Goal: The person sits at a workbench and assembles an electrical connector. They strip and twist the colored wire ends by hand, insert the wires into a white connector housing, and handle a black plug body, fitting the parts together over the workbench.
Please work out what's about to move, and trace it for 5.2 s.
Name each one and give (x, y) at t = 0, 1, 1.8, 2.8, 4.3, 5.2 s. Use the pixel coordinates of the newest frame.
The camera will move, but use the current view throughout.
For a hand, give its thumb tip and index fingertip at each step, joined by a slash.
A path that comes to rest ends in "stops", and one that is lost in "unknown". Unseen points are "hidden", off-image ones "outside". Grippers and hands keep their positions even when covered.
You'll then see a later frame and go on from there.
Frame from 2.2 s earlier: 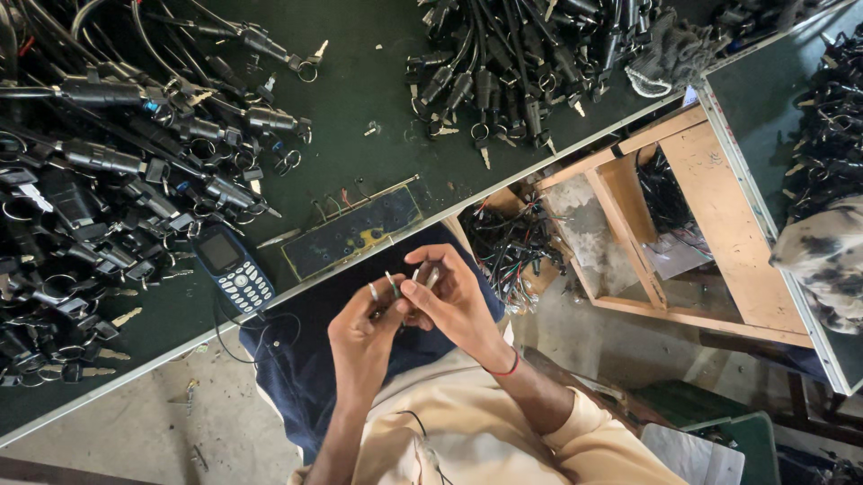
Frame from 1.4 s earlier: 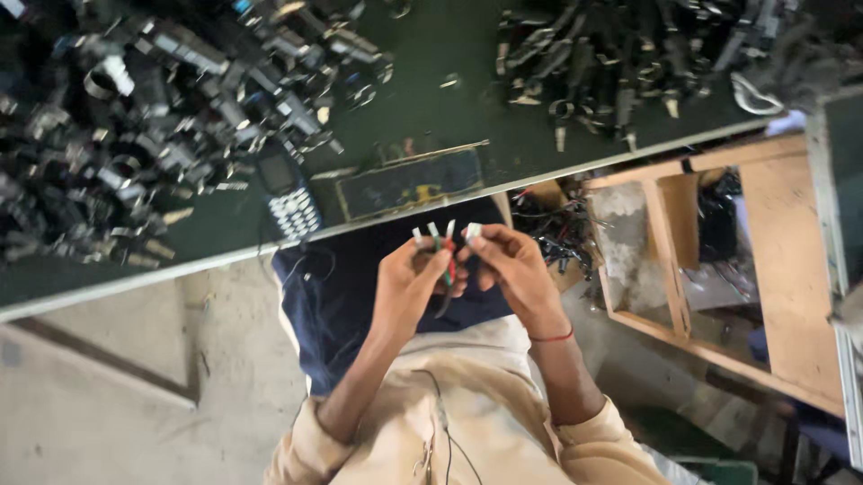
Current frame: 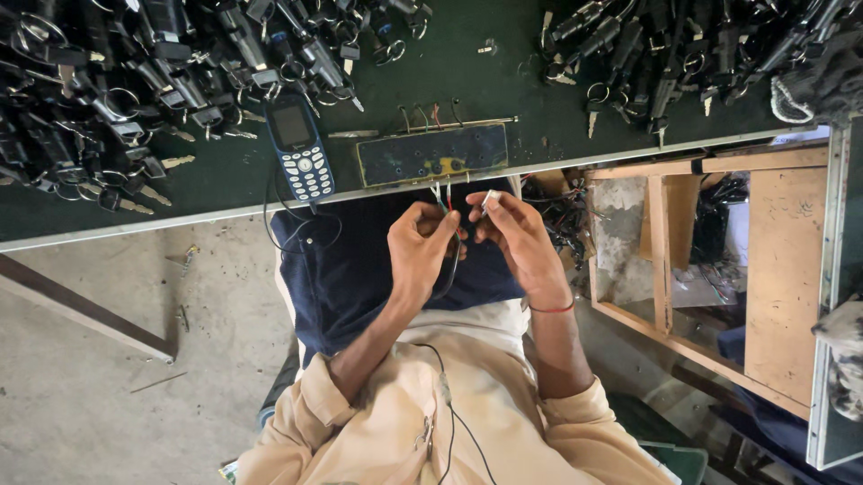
black ignition switch with cable and white connector: (453, 249) (449, 235) (450, 237) (458, 244) (442, 240) (452, 280)
left hand: (454, 213)/(450, 220) (455, 200)/(451, 204) (449, 196)/(446, 198) (443, 205)/(442, 218) (421, 198)/(426, 212) (474, 287)/(479, 274)
right hand: (491, 204)/(472, 200) (466, 186)/(459, 211) (463, 187)/(459, 192) (454, 195)/(453, 204) (431, 247)/(431, 237) (484, 296)/(478, 291)

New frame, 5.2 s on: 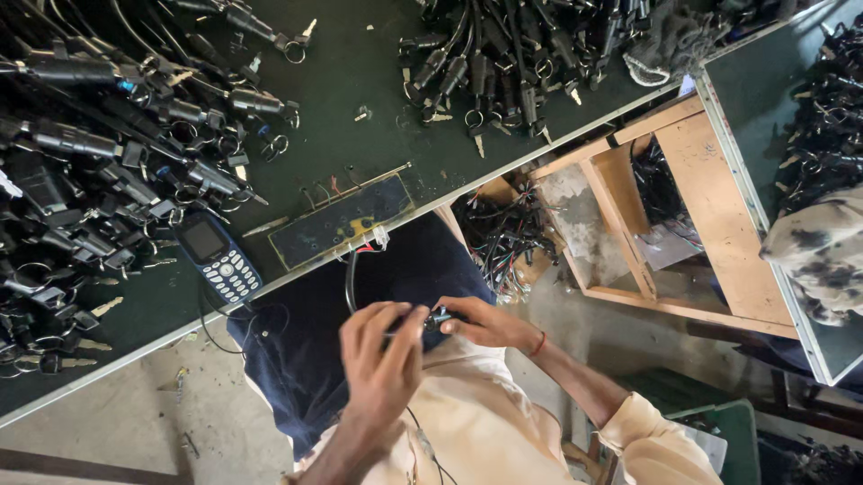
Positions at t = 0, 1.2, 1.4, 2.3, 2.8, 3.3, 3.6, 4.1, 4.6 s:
black ignition switch with cable and white connector: (398, 323) (397, 319) (398, 315) (409, 309) (409, 296) (424, 287) (424, 284) (418, 286) (416, 284)
black-headed keys on a ring: (440, 319) hidden hidden (487, 296) (615, 202) (474, 256) (489, 239) (492, 247) (491, 249)
left hand: (410, 326)/(407, 312) (445, 329)/(461, 280) (455, 319)/(465, 277) (462, 303)/(457, 294) (467, 281)/(440, 289) (451, 290)/(454, 270) (447, 287)/(443, 276) (442, 288)/(437, 281) (442, 286)/(434, 279)
right hand: (441, 327)/(436, 323) (457, 321)/(451, 315) (474, 325)/(465, 310) (489, 307)/(486, 296) (582, 220)/(574, 199) (462, 265)/(461, 255) (468, 254)/(463, 241) (465, 260)/(462, 245) (462, 262)/(459, 246)

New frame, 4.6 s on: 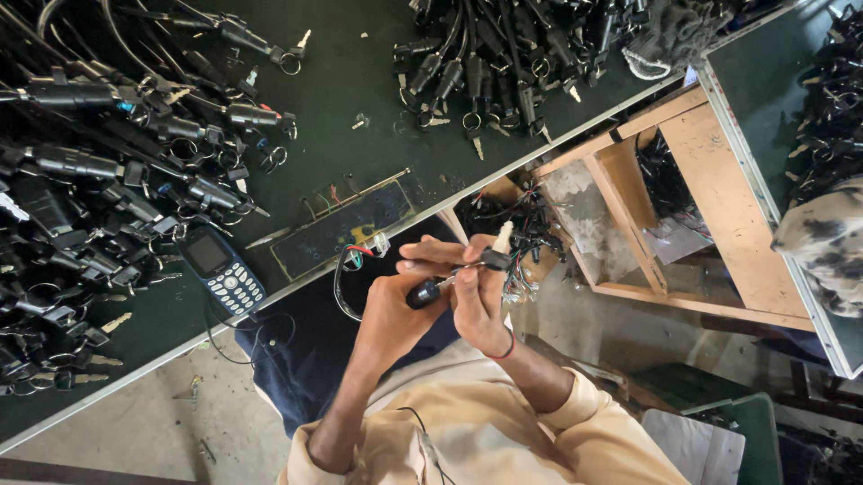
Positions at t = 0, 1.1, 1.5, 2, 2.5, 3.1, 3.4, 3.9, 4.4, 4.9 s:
black ignition switch with cable and white connector: (421, 294) (419, 286) (407, 285) (421, 314) (446, 347) (250, 207) (149, 136) stops
black-headed keys on a ring: (495, 257) (496, 236) (434, 263) (444, 273) (492, 292) (306, 216) (192, 169) stops
black ignition switch with cable and white connector: hidden hidden hidden hidden hidden hidden hidden (539, 5) (369, 263) (390, 280)
left hand: (447, 294)/(440, 288) (448, 290)/(450, 265) (431, 295)/(425, 255) (454, 324)/(443, 279) (435, 382)/(475, 352) (195, 220)/(212, 152) (340, 294)/(362, 265) (388, 327)/(405, 313) (355, 268)/(355, 230) (383, 302)/(401, 292)
right hand: (466, 273)/(462, 256) (468, 258)/(458, 238) (414, 277)/(408, 262) (443, 276)/(415, 259) (480, 288)/(470, 265) (521, 215)/(507, 213) (515, 55)/(529, 32) (531, 11)/(544, 4) (408, 288)/(402, 279) (530, 150)/(554, 126)

